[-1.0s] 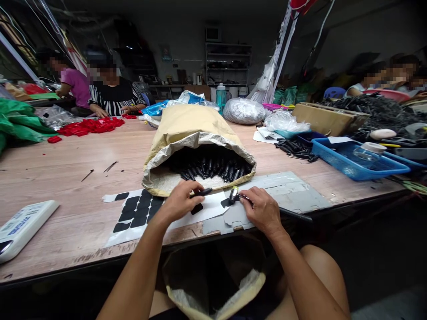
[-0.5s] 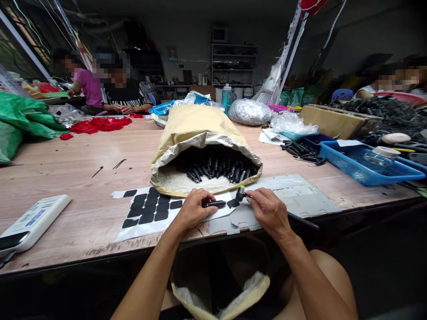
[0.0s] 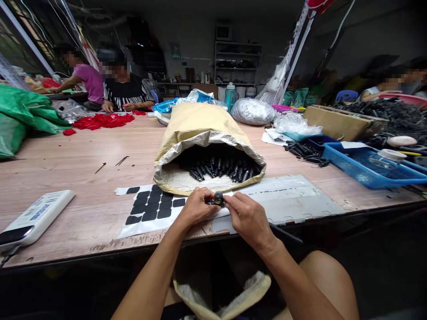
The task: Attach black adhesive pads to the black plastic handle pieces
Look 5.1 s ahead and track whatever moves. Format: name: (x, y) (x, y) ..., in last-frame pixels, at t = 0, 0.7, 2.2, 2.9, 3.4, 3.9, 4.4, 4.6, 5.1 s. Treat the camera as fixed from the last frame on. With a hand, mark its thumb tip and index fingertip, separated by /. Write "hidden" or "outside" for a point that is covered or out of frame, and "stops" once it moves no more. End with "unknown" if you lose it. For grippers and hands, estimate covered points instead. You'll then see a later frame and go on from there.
small hammer with black handle: (219, 198) (240, 187) (243, 193) (243, 192) (244, 192) (245, 183) (222, 198) (231, 188) (242, 191)
black plastic handle piece: hidden hidden hidden (199, 176) (219, 198) (220, 203) (214, 202) (219, 202) (218, 203)
left hand: (217, 208)/(217, 204) (219, 206)/(218, 201) (240, 260)/(242, 257) (197, 172)/(192, 174) (220, 202)/(221, 198) (219, 207)/(222, 203) stops
right hand: (231, 201)/(223, 195) (249, 193)/(243, 187) (252, 196)/(249, 192) (252, 196)/(249, 192) (252, 197)/(249, 192) (252, 192)/(245, 185) (232, 202)/(224, 198) (240, 197)/(231, 190) (251, 194)/(245, 190)

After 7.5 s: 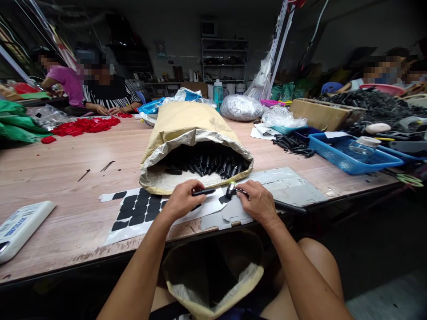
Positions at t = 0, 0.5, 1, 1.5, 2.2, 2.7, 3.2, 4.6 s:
small hammer with black handle: (231, 188) (227, 182) (211, 188) (225, 186) (226, 191) stops
black plastic handle piece: (203, 192) (207, 199) (205, 200) (205, 200) (208, 197) (224, 276) hidden hidden
left hand: (203, 196)/(204, 191) (206, 204)/(207, 199) (206, 204)/(208, 200) (207, 202)/(208, 199) (206, 195)/(206, 202) (217, 274)/(223, 272) (227, 263)/(229, 250) (205, 203)/(204, 198)
right hand: (240, 192)/(236, 188) (236, 188)/(229, 183) (222, 194)/(214, 188) (235, 191)/(228, 186) (236, 194)/(231, 190) stops

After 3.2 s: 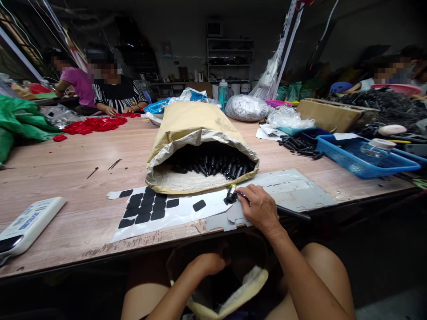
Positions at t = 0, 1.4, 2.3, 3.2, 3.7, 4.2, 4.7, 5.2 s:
small hammer with black handle: (232, 192) (231, 192) (218, 184) (232, 191) stops
black plastic handle piece: hidden (207, 199) (209, 199) (209, 200) (231, 277) hidden hidden hidden
left hand: (232, 264)/(233, 252) (211, 203)/(209, 198) (213, 204)/(214, 197) (211, 203)/(211, 200) (229, 281)/(231, 272) (240, 284)/(240, 274) (205, 170)/(203, 167) (200, 176)/(198, 174)
right hand: (241, 196)/(237, 192) (241, 196)/(237, 191) (226, 195)/(220, 188) (242, 195)/(237, 191) stops

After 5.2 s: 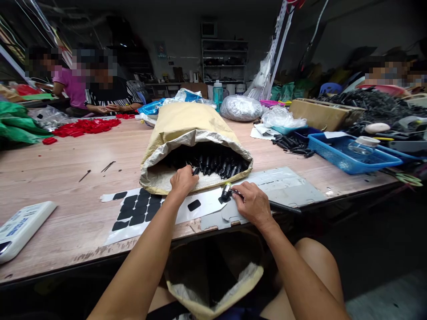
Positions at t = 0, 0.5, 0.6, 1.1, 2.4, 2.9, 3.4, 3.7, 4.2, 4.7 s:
small hammer with black handle: (227, 190) (226, 191) (226, 190) (212, 184) (226, 190) stops
black plastic handle piece: (195, 172) (206, 201) (205, 200) (205, 200) (206, 201) hidden hidden hidden hidden hidden
black plastic handle piece: hidden hidden hidden hidden hidden hidden hidden hidden (197, 172) (204, 200)
left hand: (195, 177)/(193, 174) (206, 204)/(207, 200) (208, 203)/(207, 199) (207, 204)/(207, 199) (204, 207)/(209, 198) (218, 278)/(222, 273) (232, 284)/(234, 277) (202, 184)/(205, 184) (194, 177)/(199, 174) (208, 205)/(208, 198)
right hand: (236, 194)/(232, 190) (235, 194)/(232, 190) (236, 193)/(232, 189) (219, 194)/(212, 187) (235, 193)/(231, 189) stops

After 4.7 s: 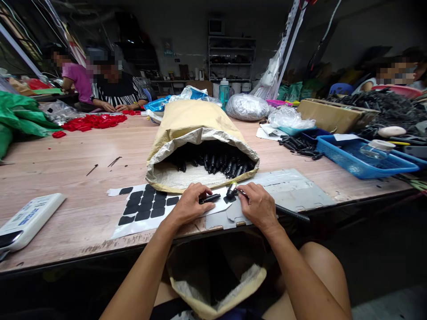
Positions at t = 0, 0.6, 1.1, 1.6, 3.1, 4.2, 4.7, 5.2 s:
small hammer with black handle: (232, 190) (217, 185) (218, 187) (231, 191) stops
black plastic handle piece: hidden hidden hidden hidden hidden (201, 180) (204, 182) (209, 199)
left hand: (214, 204)/(213, 197) (211, 202)/(213, 197) (211, 202)/(212, 197) (209, 202)/(209, 196) (234, 288)/(234, 276) (195, 181)/(201, 172) (204, 186)/(204, 183) (209, 202)/(208, 198)
right hand: (242, 194)/(238, 189) (226, 194)/(219, 187) (227, 195)/(220, 188) (241, 194)/(236, 190) stops

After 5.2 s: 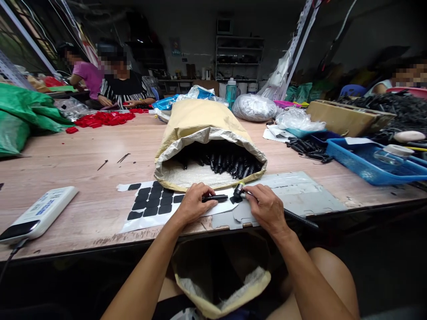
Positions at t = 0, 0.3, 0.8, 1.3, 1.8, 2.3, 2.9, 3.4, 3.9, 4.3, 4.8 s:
small hammer with black handle: (239, 190) (228, 186) (226, 185) (236, 187) (240, 190) (240, 190) (240, 189) (239, 189) (240, 189) (240, 190) (228, 185)
black plastic handle piece: (216, 198) (215, 199) (215, 197) (215, 198) (218, 196) (233, 289) hidden hidden hidden hidden hidden
black plastic handle piece: hidden hidden hidden hidden hidden hidden hidden hidden (216, 188) (221, 197) (220, 199)
left hand: (216, 201)/(215, 197) (216, 202)/(216, 198) (216, 201)/(217, 198) (216, 199)/(216, 199) (216, 193)/(217, 198) (230, 285)/(233, 279) (242, 276)/(239, 271) (194, 163)/(184, 166) (212, 190)/(209, 191) (223, 201)/(222, 197) (220, 203)/(220, 198)
right hand: (250, 194)/(244, 188) (238, 194)/(230, 187) (235, 195)/(228, 187) (248, 191)/(242, 186) (250, 194)/(245, 188) (250, 194)/(245, 188) (250, 194)/(245, 188) (250, 194)/(245, 188) (250, 194)/(246, 188) (250, 193)/(245, 188) (239, 192)/(232, 186)

